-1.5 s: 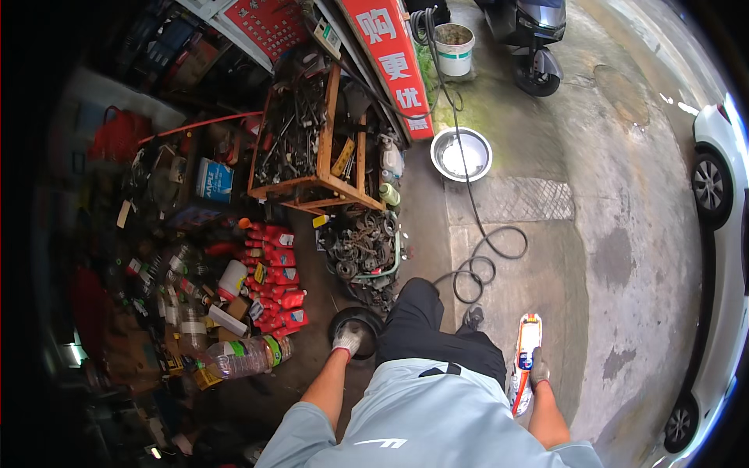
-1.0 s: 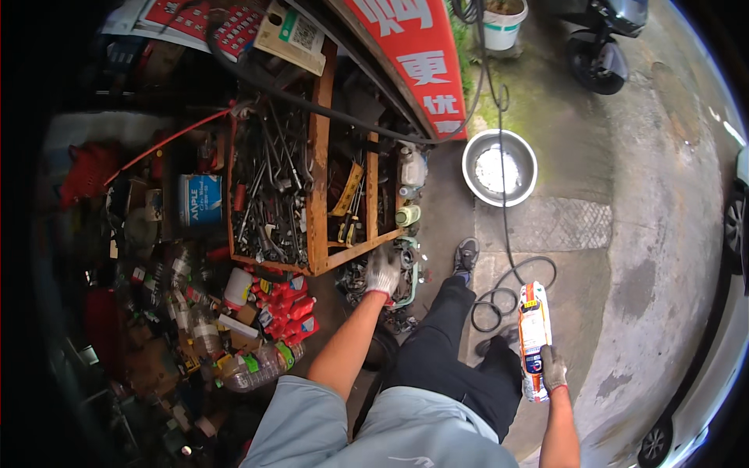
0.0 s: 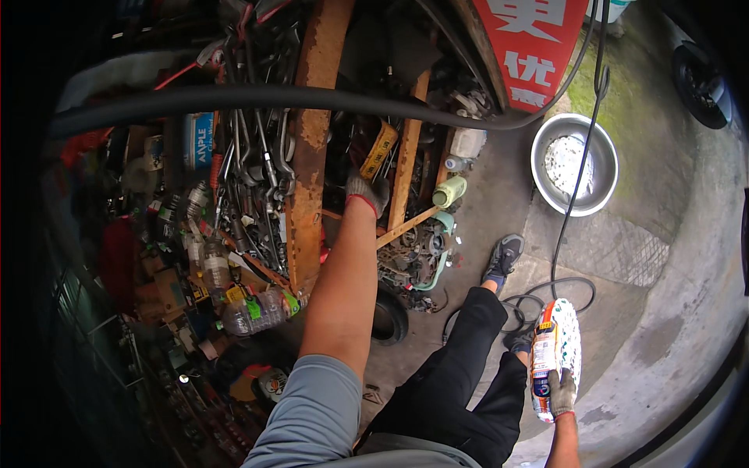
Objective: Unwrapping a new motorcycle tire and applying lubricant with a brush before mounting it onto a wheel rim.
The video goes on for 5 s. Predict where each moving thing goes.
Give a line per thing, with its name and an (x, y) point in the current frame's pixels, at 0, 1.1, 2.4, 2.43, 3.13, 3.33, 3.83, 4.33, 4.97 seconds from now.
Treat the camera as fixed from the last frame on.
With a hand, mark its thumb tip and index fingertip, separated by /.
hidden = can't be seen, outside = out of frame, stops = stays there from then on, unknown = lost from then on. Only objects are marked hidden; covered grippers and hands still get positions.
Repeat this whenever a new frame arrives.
new motorcycle tire: (556, 357) (557, 332) (577, 272) stops
printed foil tire wrapper: (556, 357) (557, 332) (577, 272) stops
brown tray of hand tools: hidden (427, 200) (518, 287) (518, 287) (525, 293) (531, 300) (535, 300) (528, 299) (482, 258)
utility knife blade: hidden hidden hidden hidden hidden hidden (551, 308) (548, 307) (590, 321)
left hand: (351, 166)/(367, 166) (417, 248)/(426, 246) (499, 330)/(505, 326) (500, 331)/(506, 327) (507, 341)/(513, 339) (510, 343)/(516, 351) (509, 343)/(511, 354) (501, 340)/(506, 344) (476, 308)/(488, 306)
right hand: (552, 373)/(563, 370) (557, 351)/(563, 346) (550, 329)/(564, 305) (552, 329)/(565, 306) (560, 329)/(577, 306) (570, 318)/(583, 301) (567, 312)/(575, 299) (560, 313)/(569, 307) (585, 337)/(587, 323)

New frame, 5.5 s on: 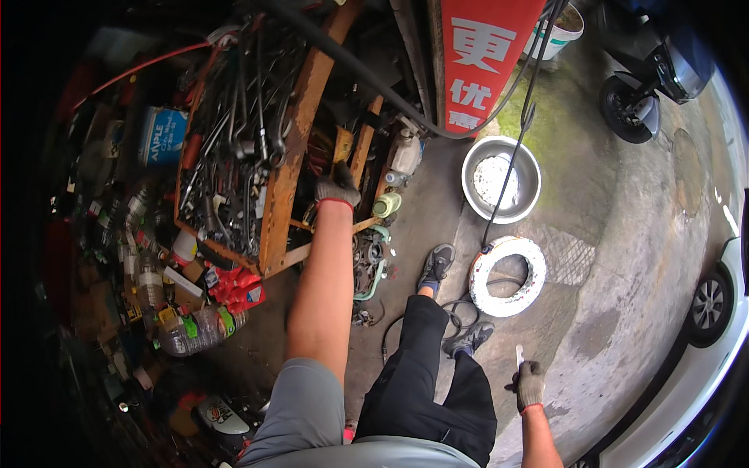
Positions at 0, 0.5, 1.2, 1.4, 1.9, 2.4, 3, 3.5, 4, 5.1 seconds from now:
utility knife blade: (520, 355) (509, 359) (513, 346) (506, 340) (501, 273) (511, 254) (510, 254) (509, 254) hidden hidden
left hand: (325, 173)/(331, 160) (318, 141)/(327, 131) (511, 354)/(506, 348) (505, 348)/(496, 344) (507, 269)/(500, 263) (504, 252)/(512, 234) (505, 249)/(512, 233) (506, 248)/(513, 234) (507, 250)/(511, 233) (505, 253)/(514, 240)
right hand: (525, 363)/(520, 365) (514, 369)/(511, 370) (517, 350)/(515, 347) (512, 339)/(508, 338) (502, 281)/(498, 275) (513, 258)/(511, 256) (499, 254)/(498, 253) (507, 258)/(504, 254) (487, 273)/(483, 269) (490, 265)/(488, 262)

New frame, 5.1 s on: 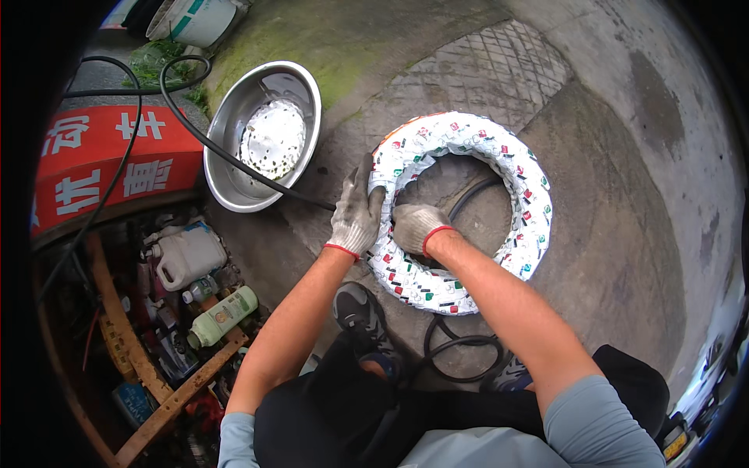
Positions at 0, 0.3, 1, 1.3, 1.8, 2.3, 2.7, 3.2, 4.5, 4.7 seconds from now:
utility knife blade: hidden (405, 241) (409, 235) (411, 232) (414, 227) hidden hidden hidden hidden hidden
left hand: (379, 190)/(365, 157) (387, 194)/(364, 157) (381, 195)/(376, 161) (380, 190)/(378, 157) (384, 190)/(379, 158) (396, 201)/(370, 142) (387, 188)/(387, 156) (387, 183)/(389, 153) (411, 226)/(372, 173) (400, 203)/(389, 146)
right hand: (401, 227)/(402, 224) (408, 251)/(415, 249) (409, 196)/(409, 194) (401, 209)/(407, 208) (434, 244)/(430, 238) (413, 243)/(419, 242) (411, 208)/(413, 210) (429, 228)/(430, 224) (436, 257)/(431, 251) (408, 241)/(410, 238)

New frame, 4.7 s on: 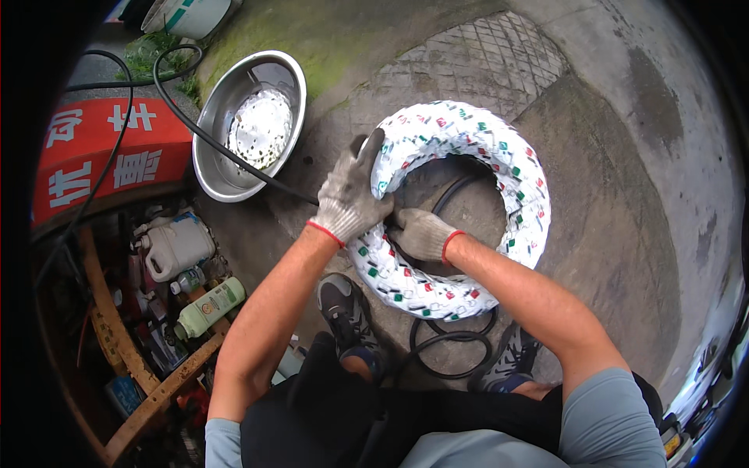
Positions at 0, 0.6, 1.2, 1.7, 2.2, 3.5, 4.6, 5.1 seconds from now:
new motorcycle tire: (449, 209) (454, 209) (453, 210) (452, 212) (450, 213) (446, 215) (439, 219) (439, 221)
printed foil tire wrapper: (449, 209) (454, 209) (453, 210) (452, 212) (450, 213) (446, 215) (439, 219) (439, 221)
utility knife blade: hidden hidden hidden hidden hidden (382, 236) (398, 247) hidden
left hand: (384, 192)/(373, 134) (376, 183)/(369, 148) (374, 180)/(370, 147) (376, 179)/(368, 146) (378, 209)/(352, 153) (372, 218)/(338, 159) (375, 184)/(358, 148) (376, 184)/(359, 149)
right hand: (393, 232)/(396, 229) (400, 223)/(399, 219) (404, 239)/(407, 235) (427, 272)/(430, 267) (396, 257)/(396, 250) (394, 256)/(393, 249) (418, 272)/(414, 261) (470, 279)/(461, 273)

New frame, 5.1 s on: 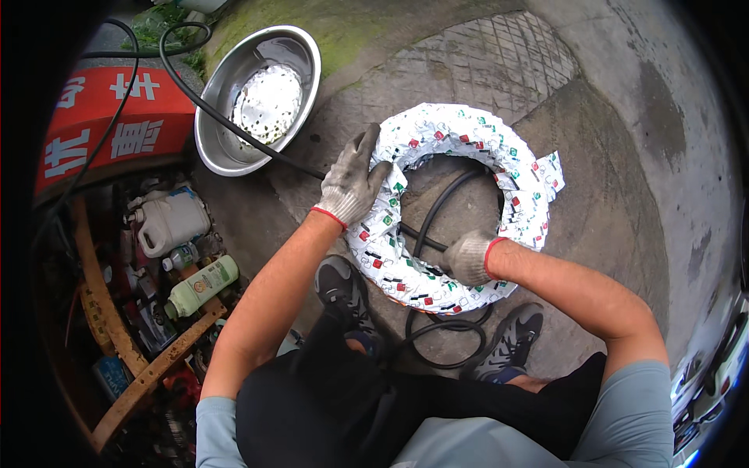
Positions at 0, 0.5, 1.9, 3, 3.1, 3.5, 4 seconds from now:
new motorcycle tire: (448, 208) (447, 207) (422, 222) (442, 210) stops
printed foil tire wrapper: (448, 208) (447, 207) (422, 222) (442, 210) stops
left hand: (385, 167)/(371, 130) (385, 166)/(372, 129) (288, 224)/(280, 215) (277, 239)/(277, 217) (338, 238)/(341, 217) (420, 242)/(428, 226) (373, 225)/(370, 215)
right hand: (471, 269)/(461, 262) (454, 263)/(454, 256) (347, 227)/(327, 209) (439, 155)/(434, 149) (409, 161)/(405, 162) (450, 153)/(449, 122) (464, 126)/(454, 101)

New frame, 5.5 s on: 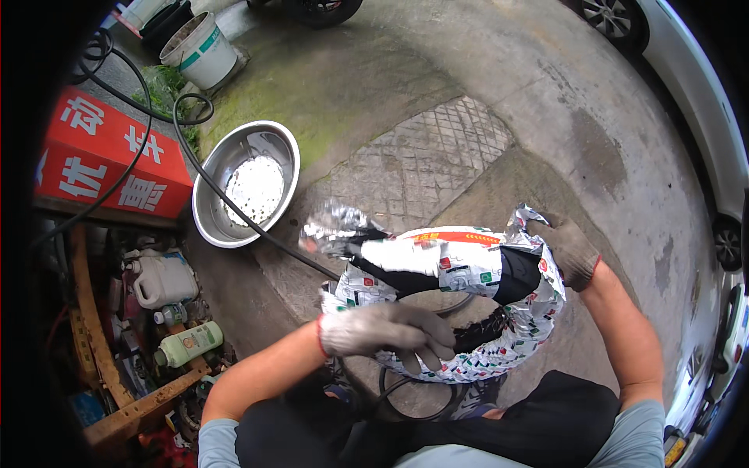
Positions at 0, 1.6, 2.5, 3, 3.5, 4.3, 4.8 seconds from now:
new motorcycle tire: (451, 298) (421, 176) (344, 232) (361, 202) (391, 201) hidden hidden
printed foil tire wrapper: (456, 275) (467, 171) (444, 232) (430, 231) (445, 238) (635, 440) hidden
left hand: (422, 342)/(443, 338) (395, 178)/(449, 167) (267, 220)/(298, 210) (312, 228)/(274, 189) (375, 269)/(329, 201) unknown
right hand: (526, 223)/(517, 230) (460, 103)/(462, 101) (492, 202)/(498, 198) (427, 169)/(448, 130) (468, 173)/(472, 162) (716, 354)/(707, 334) unknown

